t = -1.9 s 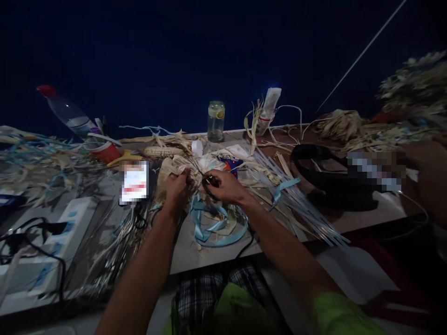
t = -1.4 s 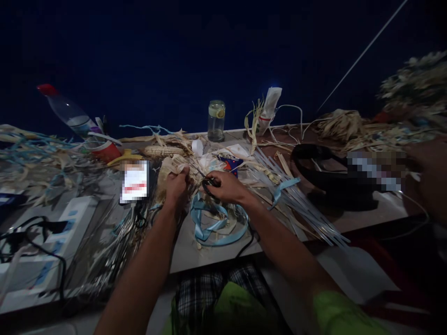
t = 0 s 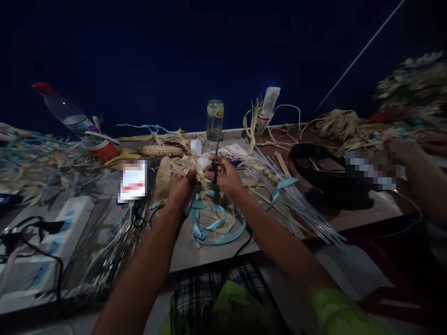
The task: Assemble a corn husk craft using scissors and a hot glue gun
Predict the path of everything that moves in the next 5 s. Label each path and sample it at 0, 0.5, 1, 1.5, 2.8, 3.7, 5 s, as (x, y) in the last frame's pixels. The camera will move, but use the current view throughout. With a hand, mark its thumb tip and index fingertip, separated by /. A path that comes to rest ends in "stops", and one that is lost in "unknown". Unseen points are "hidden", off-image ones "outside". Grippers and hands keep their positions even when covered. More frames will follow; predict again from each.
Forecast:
black-handled scissors: (216, 160) (214, 162) (221, 157) (232, 156) (218, 161) (220, 158) (199, 179)
corn husk flower: (196, 170) (197, 170) (201, 174) (206, 171) (197, 171) (193, 169) hidden
left hand: (198, 168)/(191, 175) (199, 168)/(192, 174) (209, 178)/(203, 182) (210, 176)/(204, 180) (204, 170)/(199, 174) (197, 167)/(188, 175) unknown
right hand: (204, 173)/(210, 160) (204, 174)/(209, 163) (209, 169)/(216, 156) (219, 162)/(227, 153) (208, 169)/(214, 161) (210, 167)/(213, 163) (194, 188)/(197, 188)

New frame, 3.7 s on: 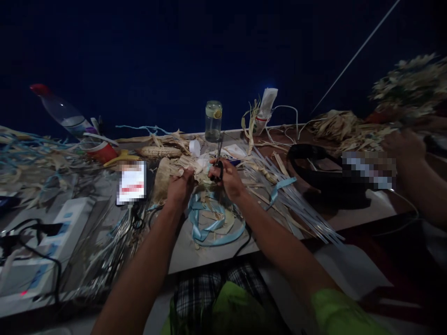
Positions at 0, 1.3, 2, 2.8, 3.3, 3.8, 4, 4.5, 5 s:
black-handled scissors: (219, 159) (198, 179) (198, 178) (200, 176) (200, 177) (214, 163) (220, 160) (220, 161) (204, 174)
corn husk flower: (192, 170) hidden (179, 169) (185, 170) (188, 170) (195, 173) (198, 172) (198, 172) (183, 169)
right hand: (209, 168)/(212, 164) (193, 189)/(196, 189) (194, 186)/(195, 187) (194, 182)/(197, 185) (194, 185)/(198, 187) (204, 171)/(206, 170) (208, 170)/(212, 161) (206, 170)/(212, 163) (198, 182)/(201, 183)

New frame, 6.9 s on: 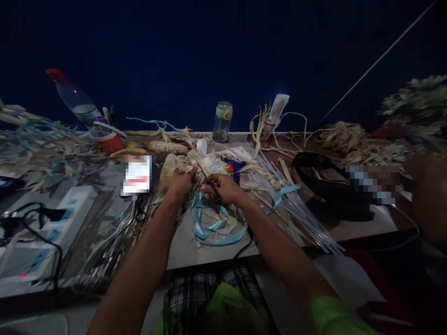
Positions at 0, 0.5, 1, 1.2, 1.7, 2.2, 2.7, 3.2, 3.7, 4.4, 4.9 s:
black-handled scissors: (207, 180) (210, 178) (230, 159) (227, 162) (234, 159) (234, 159) (232, 159) (231, 157) (227, 160) (213, 174) (209, 177)
corn husk flower: (190, 168) (191, 169) (204, 174) (207, 176) (200, 169) (201, 167) (198, 166) (199, 167) (207, 170) (191, 164) (190, 165)
right hand: (201, 190)/(205, 186) (203, 186)/(207, 185) (218, 168)/(222, 158) (217, 171)/(221, 163) (222, 165)/(227, 159) (224, 162)/(227, 160) (226, 162)/(224, 162) (222, 168)/(225, 159) (215, 169)/(221, 162) (205, 187)/(207, 178) (204, 190)/(207, 187)

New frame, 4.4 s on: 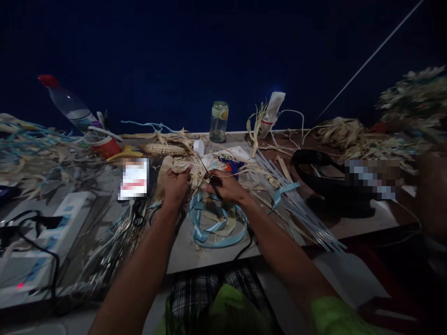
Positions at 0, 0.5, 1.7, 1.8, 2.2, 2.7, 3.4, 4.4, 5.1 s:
black-handled scissors: (210, 176) (207, 179) (207, 179) (208, 179) (217, 165) (209, 174) (210, 172) (210, 188) (210, 188)
corn husk flower: (187, 167) (186, 167) (186, 167) (186, 167) (187, 168) (190, 168) (191, 169) (199, 173) (201, 173)
left hand: (190, 167)/(187, 171) (193, 167)/(190, 171) (192, 166)/(189, 171) (193, 167)/(190, 170) (195, 167)/(190, 170) (200, 169)/(195, 174) (203, 170)/(199, 172) (209, 173)/(205, 172) (200, 167)/(196, 171)
right hand: (203, 189)/(205, 180) (201, 193)/(204, 189) (203, 191)/(206, 190) (204, 189)/(208, 188) (211, 179)/(217, 164) (210, 186)/(214, 173) (213, 182)/(214, 170) (211, 172)/(212, 175) (208, 172)/(208, 170)

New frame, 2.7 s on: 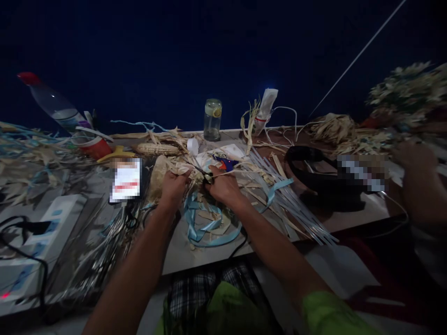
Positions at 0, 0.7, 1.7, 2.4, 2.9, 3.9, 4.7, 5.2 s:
black-handled scissors: (203, 173) (204, 171) (204, 187) stops
corn husk flower: (183, 167) (184, 168) (193, 172) (195, 172) (201, 166) (205, 167) (210, 175) (211, 176)
left hand: (193, 168)/(189, 173) (196, 169)/(192, 172) (202, 172)/(199, 171) (193, 166)/(189, 170) (200, 174)/(202, 171) (200, 173)/(199, 172) (205, 178)/(206, 172) (204, 180)/(205, 177)
right hand: (204, 185)/(209, 172) (207, 181)/(208, 169) (204, 171)/(206, 174) (201, 171)/(201, 169) (219, 160)/(219, 164) (219, 158)/(221, 162) (217, 171)/(214, 173) (213, 173)/(215, 175)

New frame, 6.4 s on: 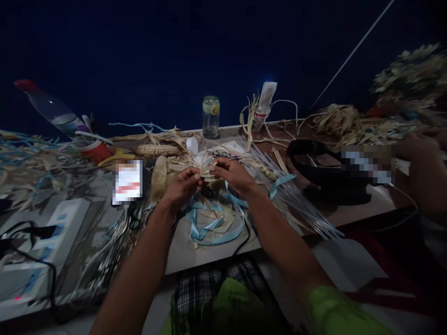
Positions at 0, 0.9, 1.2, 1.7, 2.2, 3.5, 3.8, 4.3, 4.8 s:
corn husk flower: (204, 169) (205, 169) (207, 170) (204, 170) (197, 165) (193, 167) (191, 167) stops
left hand: (202, 177)/(200, 176) (203, 176)/(201, 176) (203, 178)/(202, 176) (197, 175)/(195, 173) (188, 169)/(187, 168) (181, 167)/(179, 166) (182, 168)/(179, 166) stops
right hand: (209, 169)/(209, 171) (210, 164)/(213, 169) (210, 166)/(214, 168) (225, 156)/(228, 160) (212, 164)/(212, 160) (212, 171)/(213, 174) (227, 166)/(229, 170) (225, 164)/(228, 166) (238, 152)/(231, 156)

